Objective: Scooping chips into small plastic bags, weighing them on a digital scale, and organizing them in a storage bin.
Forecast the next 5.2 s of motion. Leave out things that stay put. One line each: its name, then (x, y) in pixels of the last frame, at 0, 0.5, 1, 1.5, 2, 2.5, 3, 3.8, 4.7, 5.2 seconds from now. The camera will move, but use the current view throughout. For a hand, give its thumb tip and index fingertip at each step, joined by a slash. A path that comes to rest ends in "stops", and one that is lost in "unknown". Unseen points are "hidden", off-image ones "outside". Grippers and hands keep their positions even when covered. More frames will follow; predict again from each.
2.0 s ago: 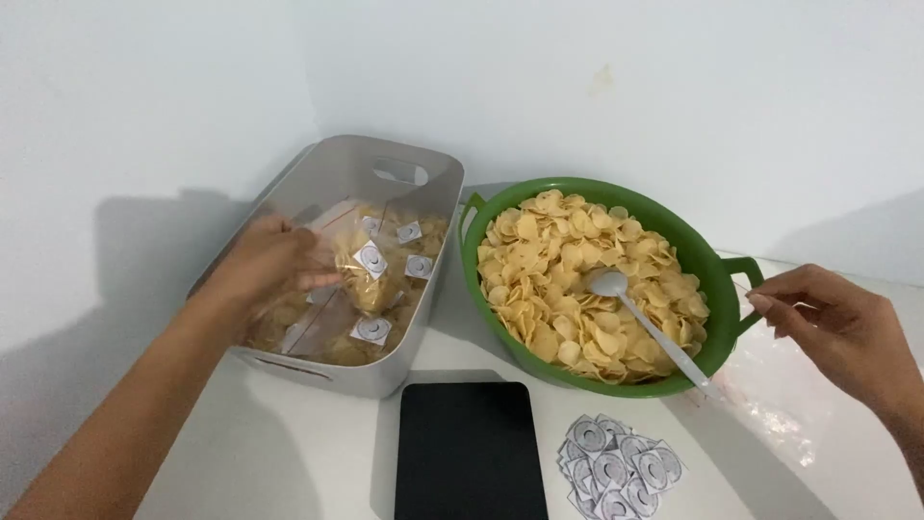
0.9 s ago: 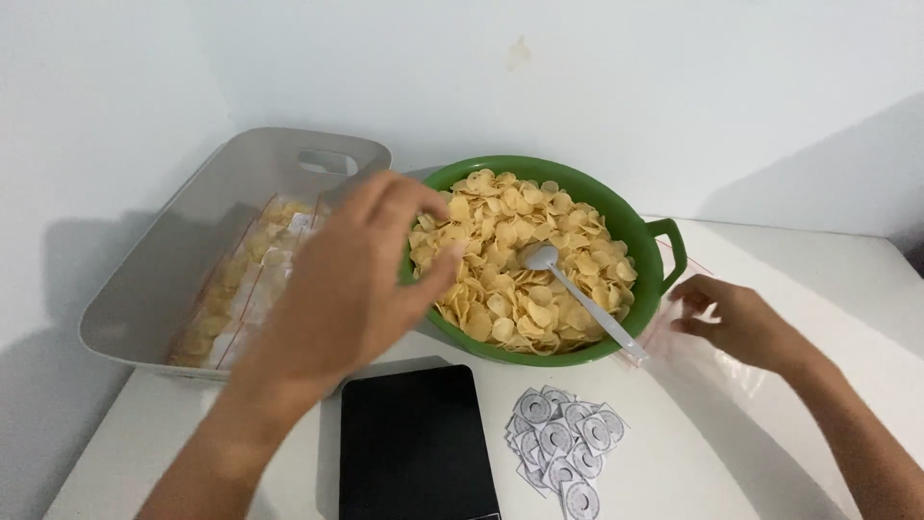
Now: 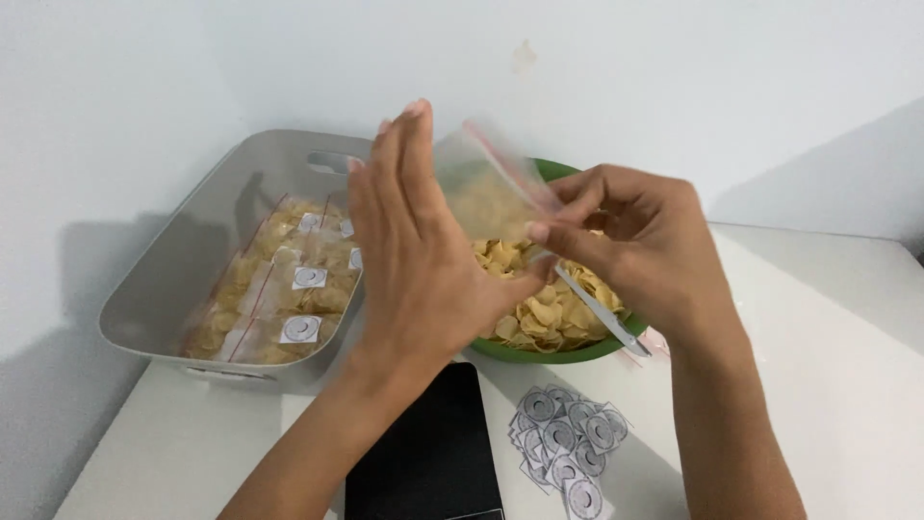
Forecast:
clear zip bag with red seal: (488, 195) (495, 235) (489, 226) (450, 251) (447, 273) (449, 299) (366, 259) (397, 285) (432, 231) (445, 234)
metal spoon: (589, 300) (589, 300) (589, 300) (577, 248) (686, 142) (562, 241) (616, 138) (566, 195) (649, 159) (584, 207)
left hand: (563, 246)/(422, 113) (541, 267)/(489, 179) (544, 252)/(480, 185) (483, 226)/(509, 189) (451, 240)/(534, 232) (472, 264)/(540, 277) (419, 219)/(446, 216) (430, 330)/(434, 310) (477, 261)/(441, 215) (475, 270)/(441, 242)
right hand: (530, 235)/(557, 241) (514, 224)/(509, 232) (548, 176)/(547, 176) (617, 252)/(586, 252) (853, 99)/(768, 129) (587, 226)/(564, 234) (707, 99)/(691, 115) (599, 148)/(585, 164) (702, 101)/(678, 134) (602, 168)/(586, 199)

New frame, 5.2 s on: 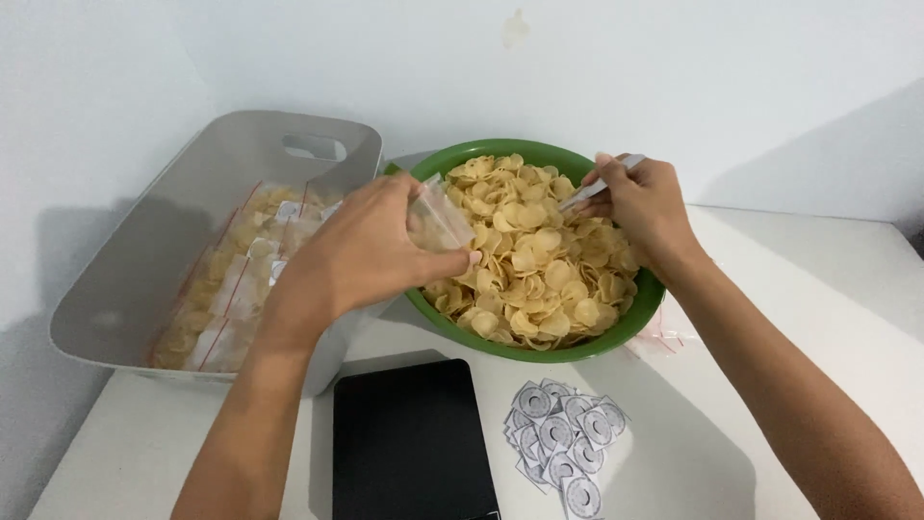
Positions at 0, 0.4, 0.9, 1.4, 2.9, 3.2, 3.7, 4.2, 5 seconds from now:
clear zip bag with red seal: (433, 228) (446, 223) (451, 217) (470, 218) (451, 212) (463, 216) (462, 212) stops
metal spoon: (582, 195) (589, 197) (590, 177) (535, 166) (578, 193) (593, 145) (623, 104) (546, 183) (554, 204)
left hand: (467, 269)/(428, 237) (495, 263)/(422, 208) (501, 240)/(422, 205) (512, 241)/(442, 212) (506, 216)/(425, 206) (503, 232)/(427, 193) (502, 230)/(432, 190) (498, 220)/(433, 195) (510, 215)/(435, 202)
right hand: (602, 153)/(584, 187) (617, 160)/(596, 187) (644, 138)/(617, 159) (549, 107)/(531, 158) (625, 153)/(603, 176) (652, 89)/(627, 122) (708, 16)/(644, 76) (572, 145)/(555, 167) (577, 159)/(561, 189)

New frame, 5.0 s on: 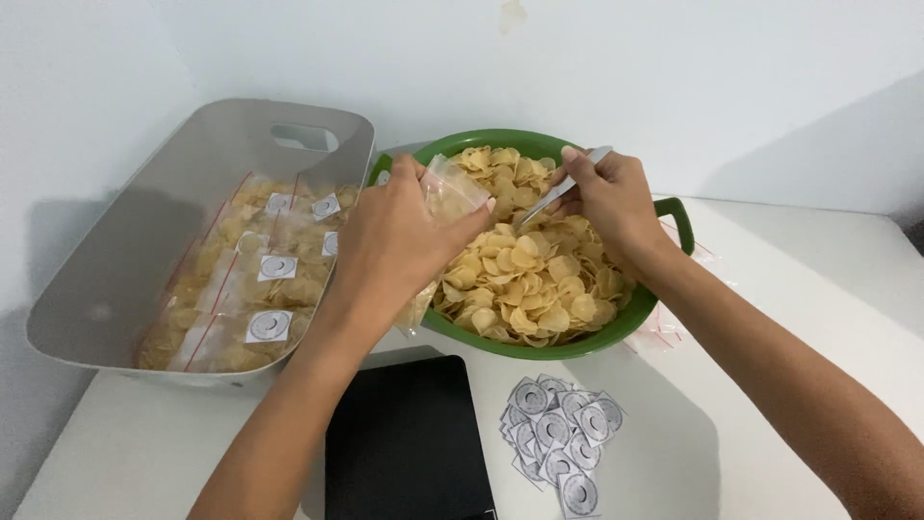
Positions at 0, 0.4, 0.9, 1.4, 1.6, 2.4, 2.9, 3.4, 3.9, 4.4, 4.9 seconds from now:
clear zip bag with red seal: (448, 205) (443, 208) (452, 205) (404, 201) (385, 193) (442, 203) (409, 196) (433, 195) (441, 194) (440, 195) (452, 196)
metal spoon: (549, 198) (558, 196) (577, 115) (600, 101) (517, 247) (598, 231) (680, 131) (564, 207) (564, 204) (577, 175) (552, 124)
left hand: (504, 210)/(426, 196) (502, 212)/(421, 198) (496, 223)/(418, 184) (460, 182)/(405, 167) (445, 131)/(400, 124) (502, 182)/(450, 153) (478, 168)/(419, 154) (479, 217)/(414, 173) (482, 223)/(421, 181) (479, 215)/(419, 176) (492, 223)/(425, 182)
right hand: (572, 151)/(556, 182) (597, 155)/(575, 178) (633, 51)/(611, 87) (685, 84)/(663, 78) (561, 189)/(543, 210) (590, 162)/(590, 193) (742, 28)/(720, 84) (593, 156)/(573, 191) (597, 159)/(575, 191) (640, 135)/(615, 152) (605, 43)/(573, 93)

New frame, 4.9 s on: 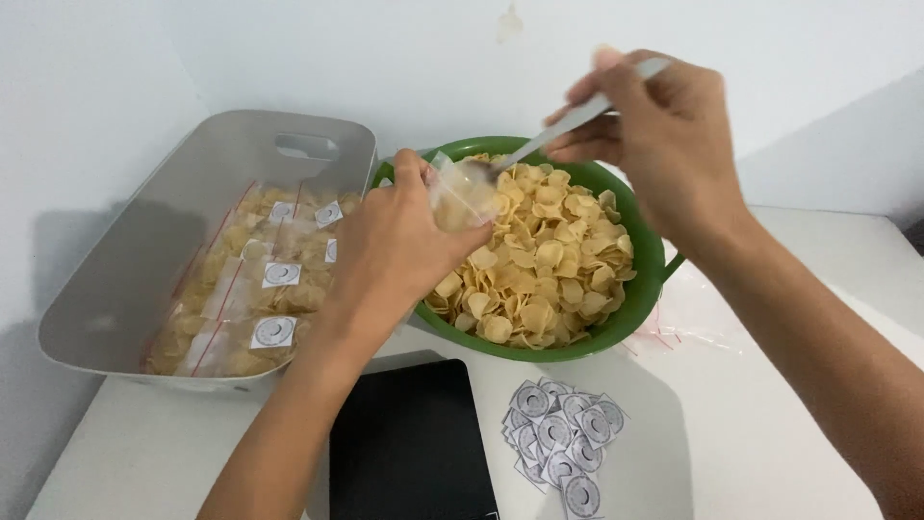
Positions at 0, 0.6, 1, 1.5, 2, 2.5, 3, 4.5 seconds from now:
clear zip bag with red seal: (456, 202) (445, 195) (443, 197) (445, 199) (454, 202) (399, 199) (421, 201) (419, 190)
metal spoon: (553, 131) (539, 193) (554, 207) (569, 188) (578, 108) (610, 168) (554, 214) (582, 206)
left hand: (495, 228)/(430, 189) (486, 214)/(427, 173) (486, 213)/(426, 179) (487, 220)/(426, 182) (494, 224)/(428, 183) (454, 174)/(392, 157) (472, 181)/(419, 161) (472, 164)/(415, 152)
right hand: (603, 54)/(573, 101) (557, 150)/(543, 184) (574, 152)/(556, 190) (612, 132)/(591, 164) (642, 25)/(603, 72) (632, 100)/(620, 145) (579, 160)/(562, 203) (636, 214)/(604, 233)

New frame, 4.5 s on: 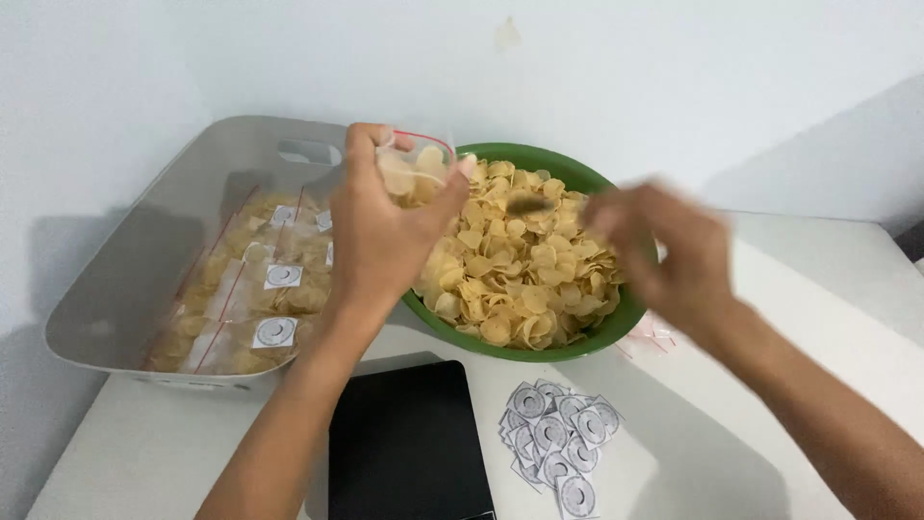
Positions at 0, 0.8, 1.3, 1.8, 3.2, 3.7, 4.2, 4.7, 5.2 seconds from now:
clear zip bag with red seal: (417, 195) (480, 259) (414, 301) (365, 422) (392, 461) (392, 463) (442, 456) (483, 280) (481, 197)
metal spoon: (575, 211) (561, 299) stops
left hand: (468, 171)/(414, 159) (464, 239)/(455, 199) (352, 251)/(373, 243) (375, 423)/(367, 422) (292, 439)/(295, 447) (311, 423)/(308, 450) (457, 418)/(443, 454) (453, 220)/(491, 218) (498, 260)/(427, 106)
right hand: (625, 218)/(595, 237) (517, 218)/(516, 220) (480, 216)/(480, 226) (492, 228)/(486, 188) (509, 220)/(515, 231) (509, 220)/(516, 232) (517, 215)/(519, 229) (526, 245)/(506, 237) (579, 163)/(630, 139)

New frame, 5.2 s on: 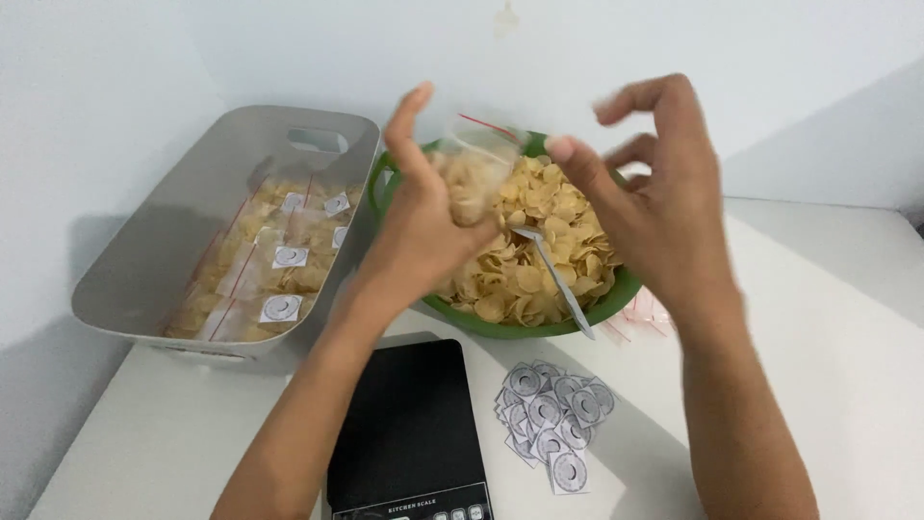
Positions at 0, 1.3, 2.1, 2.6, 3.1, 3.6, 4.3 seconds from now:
clear zip bag with red seal: (471, 176) (433, 170) (442, 168) stops
metal spoon: (556, 276) (538, 221) (583, 177) (549, 115) (593, 184) (560, 204) (558, 95)
left hand: (488, 239)/(416, 86) (461, 184)/(436, 156) (479, 180)/(437, 156) (493, 190)/(442, 156) (481, 188)/(435, 151) (478, 190)/(437, 151) (482, 188)/(443, 158)
right hand: (556, 137)/(608, 114) (542, 229)/(529, 229) (609, 175)/(604, 184) (577, 103)/(572, 104) (624, 163)/(611, 169) (578, 206)/(575, 197) (596, 79)/(604, 88)

